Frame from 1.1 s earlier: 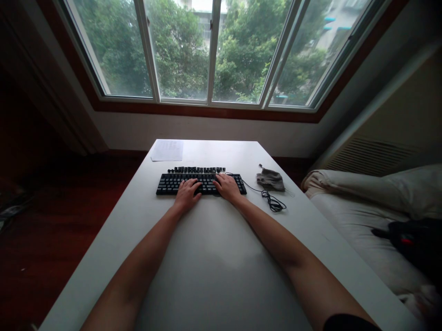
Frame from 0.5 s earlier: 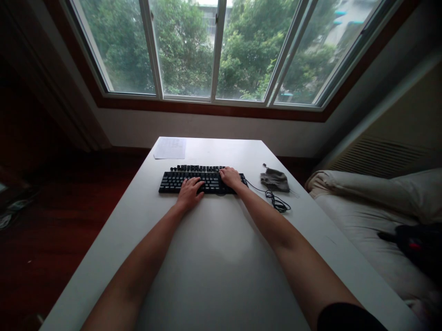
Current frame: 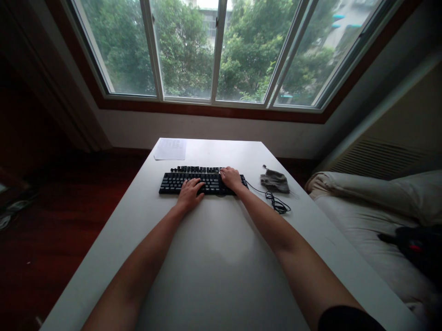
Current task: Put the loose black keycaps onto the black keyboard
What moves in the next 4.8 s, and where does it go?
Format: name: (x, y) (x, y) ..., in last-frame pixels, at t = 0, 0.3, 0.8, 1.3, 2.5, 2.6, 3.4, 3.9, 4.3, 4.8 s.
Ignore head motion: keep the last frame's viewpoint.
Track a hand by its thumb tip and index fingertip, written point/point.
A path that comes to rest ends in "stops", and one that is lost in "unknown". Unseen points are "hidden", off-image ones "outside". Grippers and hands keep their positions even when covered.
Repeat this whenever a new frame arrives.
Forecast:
right hand: (221, 172)/(221, 172) (227, 177)/(225, 174) (223, 178)/(222, 176) (222, 179)/(220, 177) (224, 177)/(220, 176) (224, 178)/(221, 176) (224, 178)/(220, 177) (225, 178)/(221, 178) (222, 178)/(220, 178) (217, 183)/(218, 175)

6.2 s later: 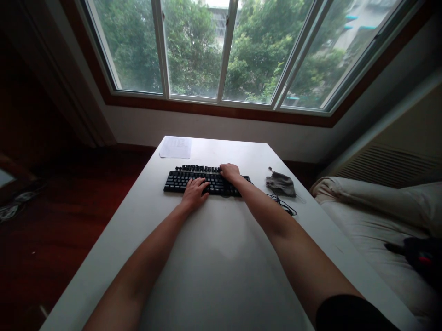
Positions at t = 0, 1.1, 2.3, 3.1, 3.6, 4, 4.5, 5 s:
left hand: (208, 193)/(210, 183) (207, 193)/(210, 183) (208, 193)/(210, 183) (232, 192)/(230, 179) (233, 188)/(231, 180) (220, 172)/(223, 172) stops
right hand: (222, 172)/(222, 170) (222, 170)/(222, 169) (221, 178)/(219, 177) (248, 180)/(246, 177) (253, 179)/(250, 179) stops

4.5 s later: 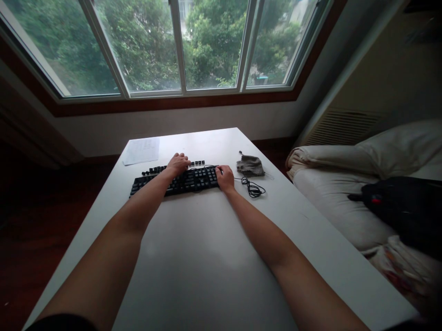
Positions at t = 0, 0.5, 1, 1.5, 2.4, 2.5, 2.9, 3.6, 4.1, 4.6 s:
black keycap: (189, 163) (189, 162) (184, 164) (184, 172) (184, 173) (184, 173) (183, 172) (182, 172) (182, 172) hidden
right hand: (217, 168)/(216, 169) (217, 168)/(216, 169) (217, 169)/(216, 169) (216, 169)/(215, 169) (214, 170)/(213, 170) (213, 171)/(212, 170) (201, 179)/(200, 174) stops

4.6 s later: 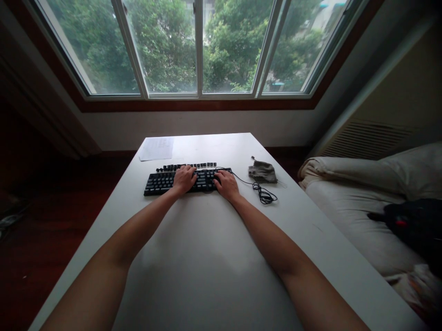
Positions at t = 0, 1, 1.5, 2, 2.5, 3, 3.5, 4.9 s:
black keycap: hidden hidden hidden (197, 166) (198, 166) (192, 173) (192, 175) (187, 175)
left hand: (197, 175)/(197, 169) (198, 171)/(200, 169) (201, 170)/(201, 170) (202, 170)/(200, 173) (202, 169)/(201, 171) (194, 181)/(195, 181) (193, 183)/(195, 177) (187, 178)/(190, 174)

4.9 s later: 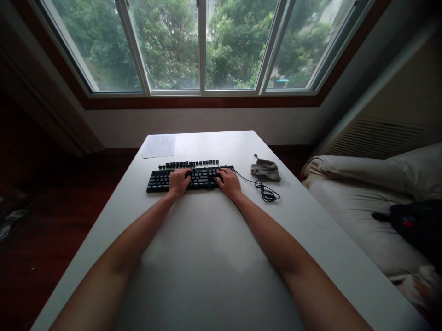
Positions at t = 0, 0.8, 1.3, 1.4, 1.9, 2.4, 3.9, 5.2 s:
left hand: (189, 176)/(193, 172) (191, 174)/(192, 171) (194, 171)/(195, 169) (194, 171)/(195, 170) (195, 171)/(197, 171) (193, 172)/(195, 170) (194, 170)/(196, 169) (196, 167)/(198, 166)

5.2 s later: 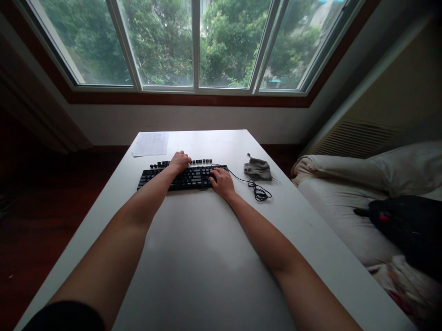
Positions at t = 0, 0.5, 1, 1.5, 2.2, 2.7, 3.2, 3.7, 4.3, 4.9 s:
black keycap: (189, 162) (182, 164) (183, 169) (183, 169) (183, 170) hidden hidden hidden hidden hidden
left hand: (188, 166)/(190, 165) (183, 164)/(185, 163) (183, 170)/(185, 170) (182, 170)/(185, 170) (184, 173)/(185, 172) (187, 180)/(187, 170) (181, 168)/(182, 165) (184, 165)/(185, 165) (183, 166)/(185, 165) (180, 163)/(182, 163)

